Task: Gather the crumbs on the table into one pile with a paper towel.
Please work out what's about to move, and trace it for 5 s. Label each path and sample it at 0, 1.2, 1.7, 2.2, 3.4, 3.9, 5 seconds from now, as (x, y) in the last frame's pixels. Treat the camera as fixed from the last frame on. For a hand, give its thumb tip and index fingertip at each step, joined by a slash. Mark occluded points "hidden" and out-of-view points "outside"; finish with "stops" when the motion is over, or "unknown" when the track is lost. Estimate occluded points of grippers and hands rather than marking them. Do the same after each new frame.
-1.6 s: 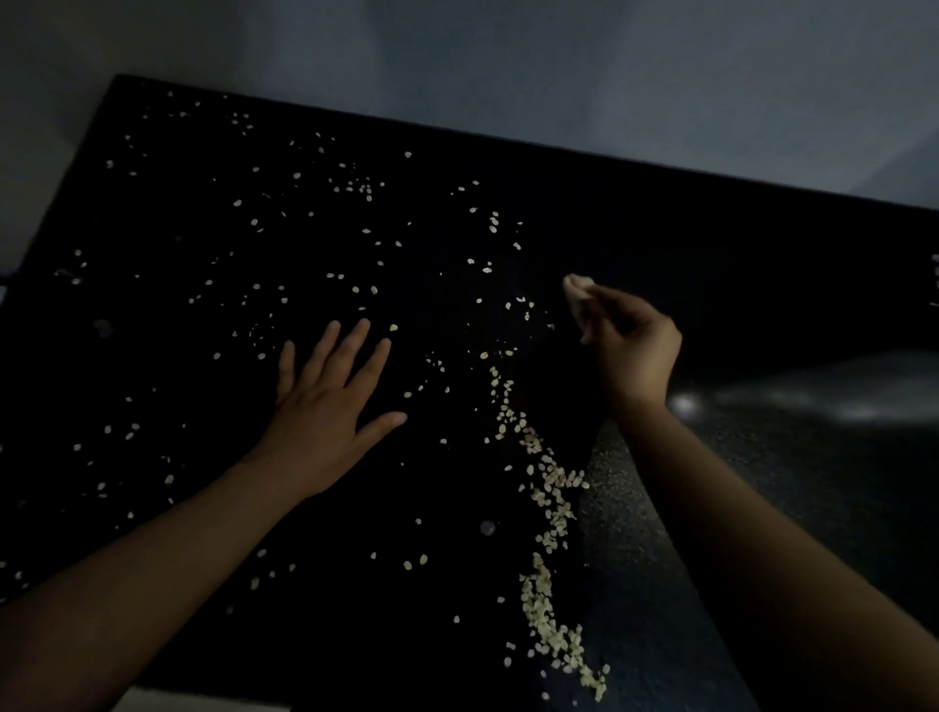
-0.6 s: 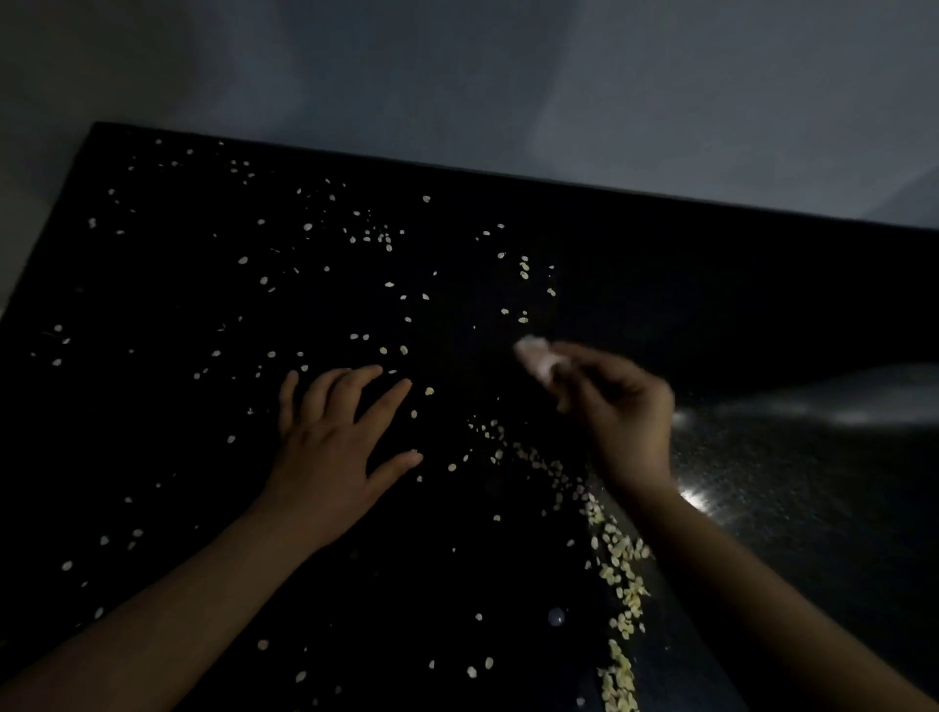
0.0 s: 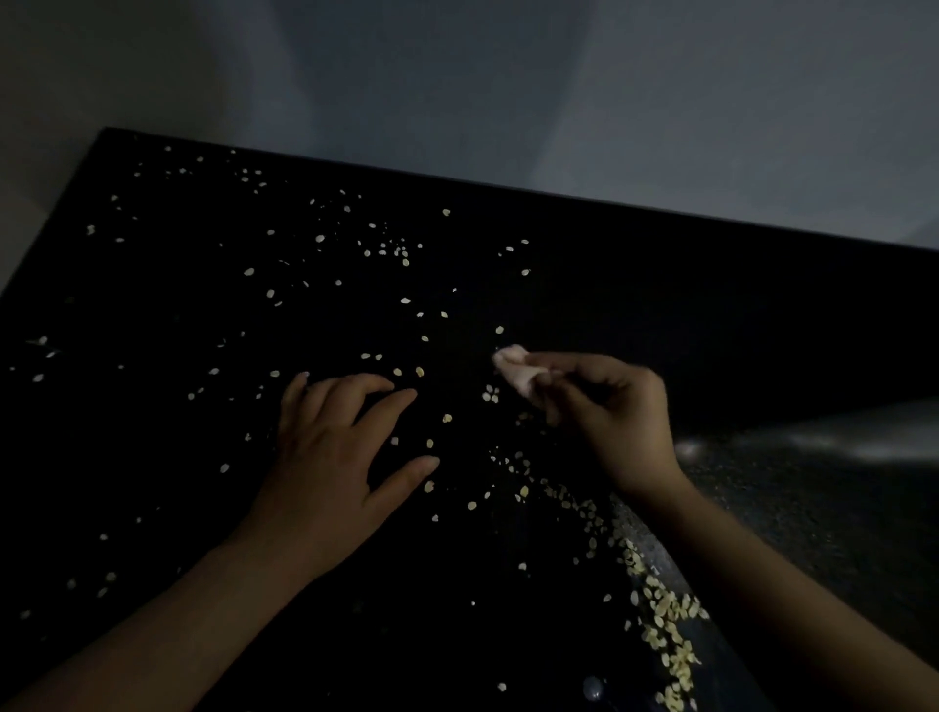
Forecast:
crumpled white paper towel: (518, 370) (468, 319) (436, 210) (461, 180) (369, 160) (337, 196) (248, 278)
oat flake crumbs: (646, 584) (550, 489) (531, 468) (381, 355) (381, 355) (381, 355) (284, 370)
left hand: (433, 452)/(412, 394) (379, 364)/(352, 299) (374, 360)/(352, 297) (375, 362)/(354, 298) (282, 358)/(246, 282) (277, 364)/(244, 283) (202, 361)/(166, 278)
right hand: (536, 373)/(522, 357) (493, 322)/(478, 322) (447, 224)/(438, 223) (465, 174)/(463, 177) (364, 155)/(371, 170) (357, 194)/(349, 204) (275, 285)/(250, 274)

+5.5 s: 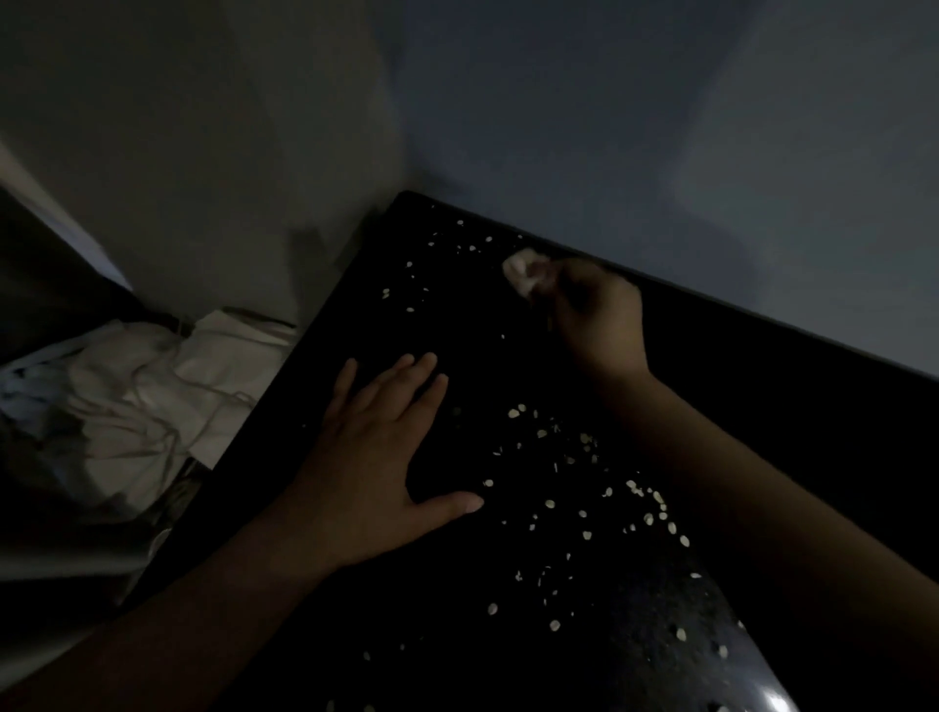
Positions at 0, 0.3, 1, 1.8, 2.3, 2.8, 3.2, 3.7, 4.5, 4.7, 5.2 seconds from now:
crumpled white paper towel: (524, 272) (534, 283) (462, 223) (408, 188) (362, 229) (362, 329) (392, 225) (427, 200) (341, 277) (345, 428) (362, 245)
oat flake crumbs: (565, 492) (565, 492) (551, 446) (509, 407) (491, 409) (478, 485) (501, 412) (501, 412) (493, 491) (480, 505) (446, 448)
left hand: (485, 497)/(448, 374) (450, 447)/(421, 364) (356, 399)/(344, 327) (280, 428)/(288, 372) (273, 432)/(275, 389) (258, 435)/(268, 396) (263, 426)/(264, 393) (247, 436)/(266, 394) (253, 431)/(265, 404) (259, 427)/(265, 405) (248, 430)/(264, 403)
right hand: (533, 280)/(528, 287) (560, 281)/(557, 299) (481, 220)/(489, 242) (421, 185)/(417, 197) (382, 226)/(382, 233) (389, 323)/(375, 318) (405, 237)/(402, 231) (419, 191)/(437, 209) (360, 286)/(351, 279) (368, 420)/(347, 422) (380, 251)/(370, 248)

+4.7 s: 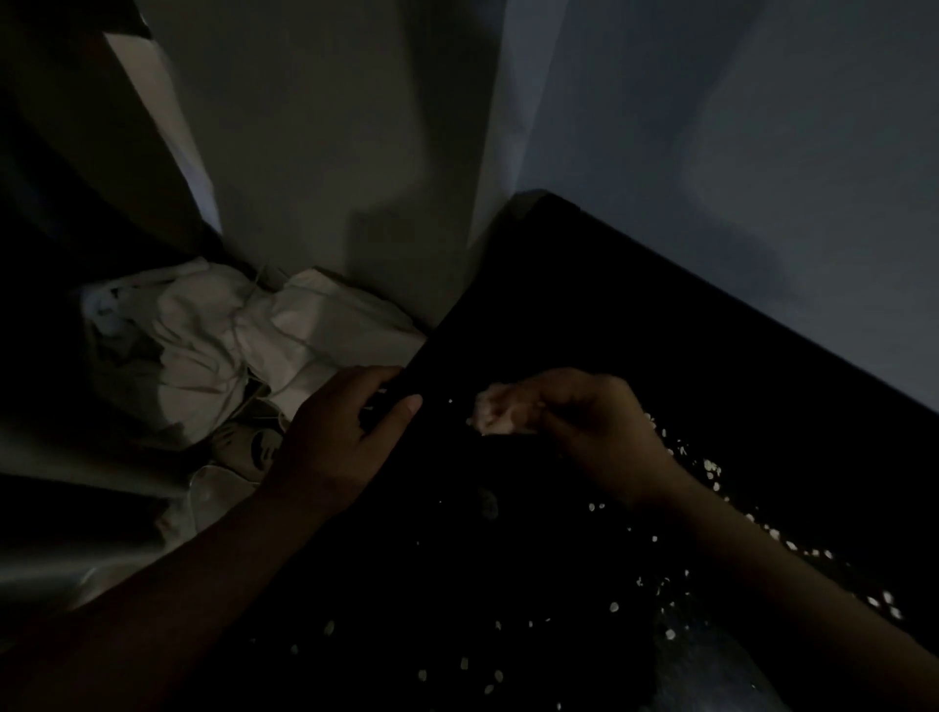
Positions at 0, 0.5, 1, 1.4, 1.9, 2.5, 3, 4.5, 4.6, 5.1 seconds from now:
crumpled white paper towel: (496, 411) (515, 240) (477, 272) (455, 473) (513, 283) (515, 255) (532, 434) (413, 628) (335, 637) (254, 583)
oat flake crumbs: (616, 508) (588, 449) (584, 448) (695, 488) (565, 492) (565, 492) (756, 566) (760, 652) (728, 670) (660, 606)
left hand: (416, 395)/(410, 374) (412, 396)/(410, 372) (407, 399)/(401, 385) (366, 450)/(361, 434) (358, 456)/(362, 432) (362, 454)/(367, 433) (354, 467)/(357, 450) (290, 485)/(303, 476) (249, 477)/(267, 471) (181, 492)/(181, 514)
right hand: (518, 408)/(501, 406) (532, 249)/(521, 245) (491, 273)/(482, 270) (480, 470)/(460, 481) (518, 299)/(512, 285) (517, 259)/(511, 256) (548, 441)/(532, 426) (410, 646)/(415, 627) (327, 654)/(333, 630) (233, 629)/(268, 571)

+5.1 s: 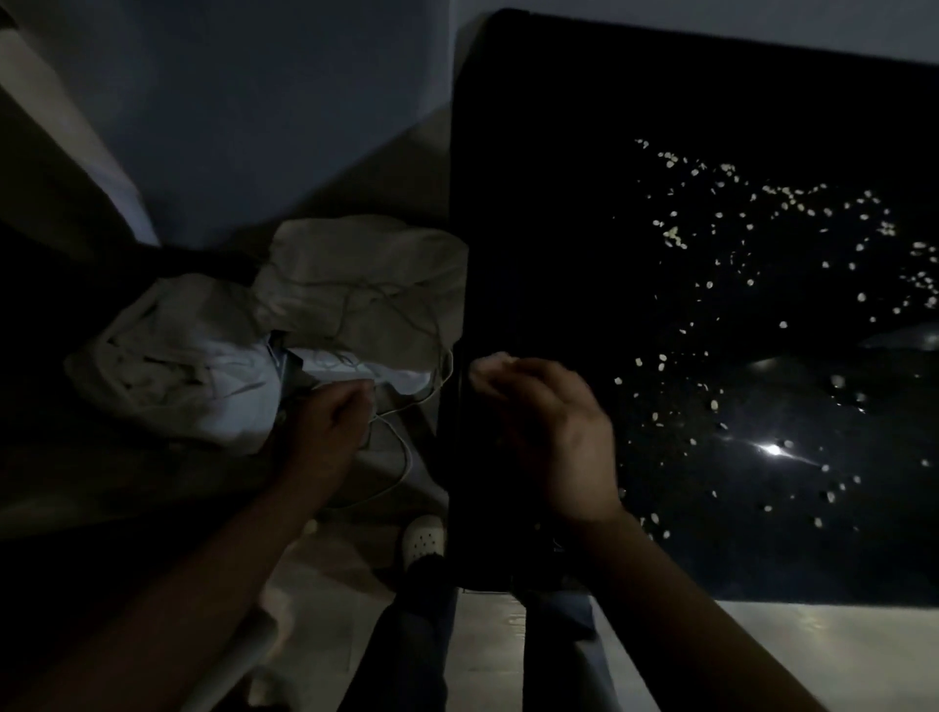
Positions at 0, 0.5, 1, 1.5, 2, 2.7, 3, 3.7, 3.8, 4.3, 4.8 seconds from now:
crumpled white paper towel: (490, 374) (490, 416) (605, 330) (552, 470) (460, 453) (493, 380) (616, 254) (603, 285) (593, 251) (599, 244) (588, 504)
oat flake crumbs: (770, 203) (791, 204) (818, 217) (835, 243) (824, 235) (794, 203) (806, 200) (802, 197) (804, 194) (815, 198) (921, 262)
left hand: (371, 382)/(378, 400) (427, 373)/(434, 367) (401, 427)/(415, 423) (432, 470)/(436, 461) (402, 461)/(404, 477) (414, 407)/(428, 408) (465, 363)/(459, 344) (405, 403)/(415, 388) (404, 406)/(415, 389) (437, 391)/(439, 370) (513, 440)/(500, 364)
right hand: (498, 402)/(491, 366) (490, 442)/(488, 407) (604, 335)/(599, 329) (549, 501)/(547, 459) (451, 481)/(454, 445) (492, 401)/(496, 368) (616, 250)/(612, 239) (597, 288)/(596, 269) (589, 254)/(588, 239) (598, 243)/(593, 236) (581, 532)/(584, 490)

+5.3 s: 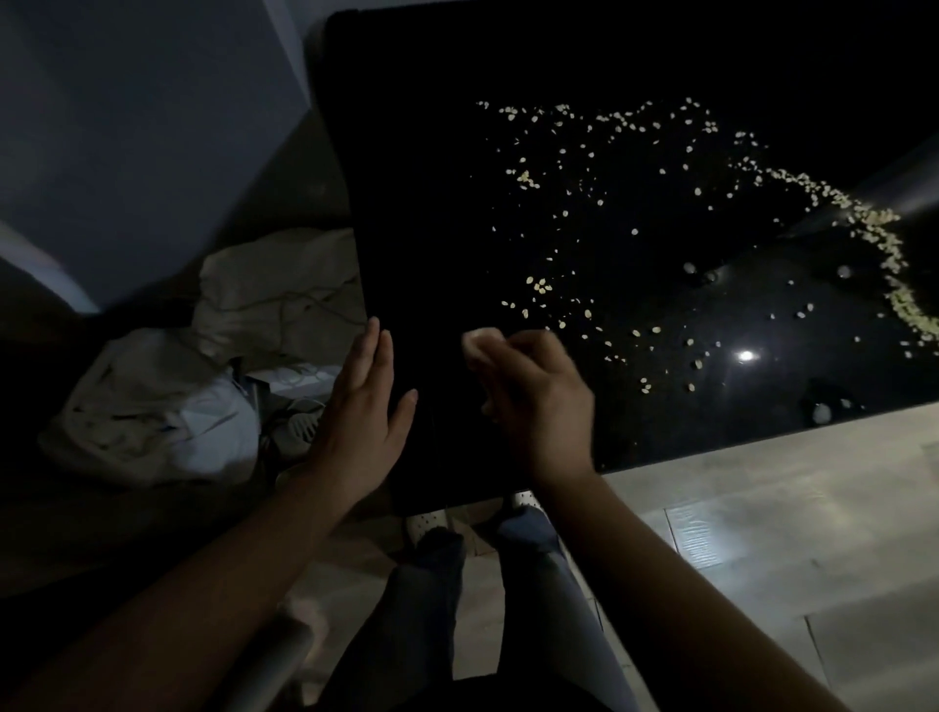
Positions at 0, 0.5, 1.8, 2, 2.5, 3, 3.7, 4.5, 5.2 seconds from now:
crumpled white paper towel: (480, 346) (570, 296) (474, 234) (558, 194) (515, 173) (452, 157) (482, 117) (520, 155) (461, 65)
oat flake crumbs: (697, 164) (685, 150) (690, 128) (686, 128) (656, 108) (645, 111) (644, 109) (666, 102) (601, 194)
left hand: (417, 389)/(388, 327) (425, 392)/(392, 333) (426, 252)/(389, 209) (428, 249)/(390, 212) (420, 248)/(390, 212) (419, 248)/(392, 221) (416, 187)/(382, 164) stops
right hand: (477, 366)/(475, 336) (564, 309)/(568, 289) (468, 241)/(466, 227) (554, 198)/(555, 191) (511, 186)/(509, 171) (449, 170)/(446, 156) (478, 143)/(476, 120) (529, 163)/(516, 154) (463, 72)/(459, 71)

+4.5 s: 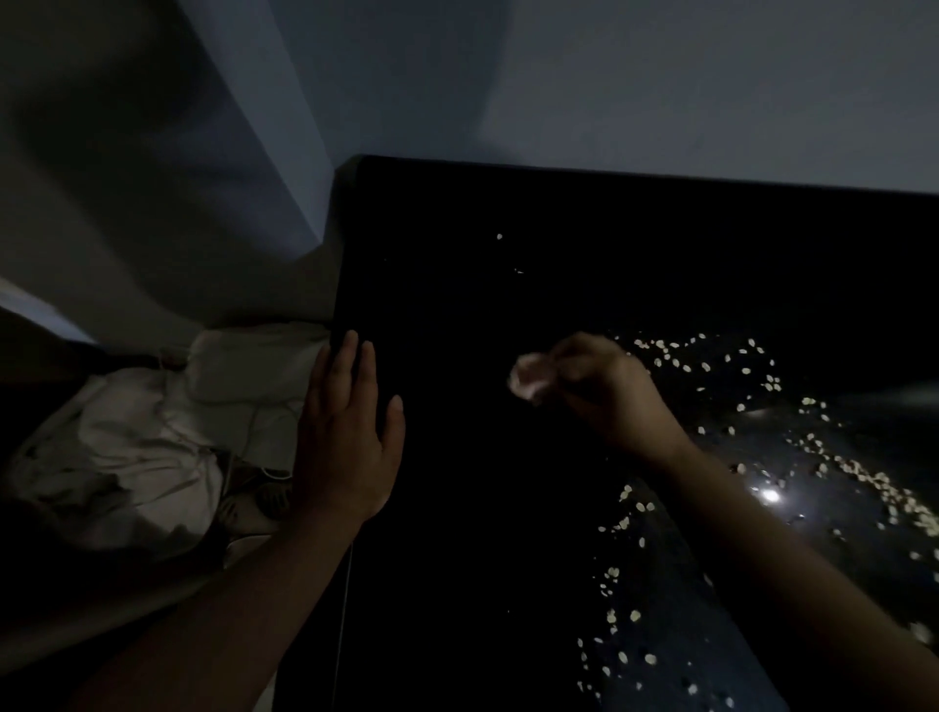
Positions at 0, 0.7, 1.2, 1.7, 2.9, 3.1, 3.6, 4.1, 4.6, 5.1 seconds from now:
crumpled white paper towel: (530, 377) (490, 247) (571, 382) (597, 394) (745, 309) (712, 278) (736, 317) (725, 426) (784, 409) (592, 483)
oat flake crumbs: (719, 382) (620, 433) (640, 488) (632, 492) (632, 494) (609, 488) (640, 496) (654, 498) (625, 492) (903, 582)
left hand: (398, 392)/(369, 344) (396, 393)/(367, 342) (399, 393)/(369, 341) (397, 395)/(367, 343) (566, 413)/(544, 365) (561, 414)/(544, 369) (558, 414)/(544, 368) (555, 419)/(544, 370) (557, 419)/(542, 367) (437, 467)/(438, 413)
right hand: (538, 391)/(525, 375) (489, 256)/(487, 250) (575, 395)/(558, 377) (599, 406)/(588, 380) (750, 314)/(740, 300) (710, 283)/(706, 271) (737, 329)/(729, 310) (724, 438)/(712, 414) (779, 426)/(781, 404) (594, 485)/(583, 464)

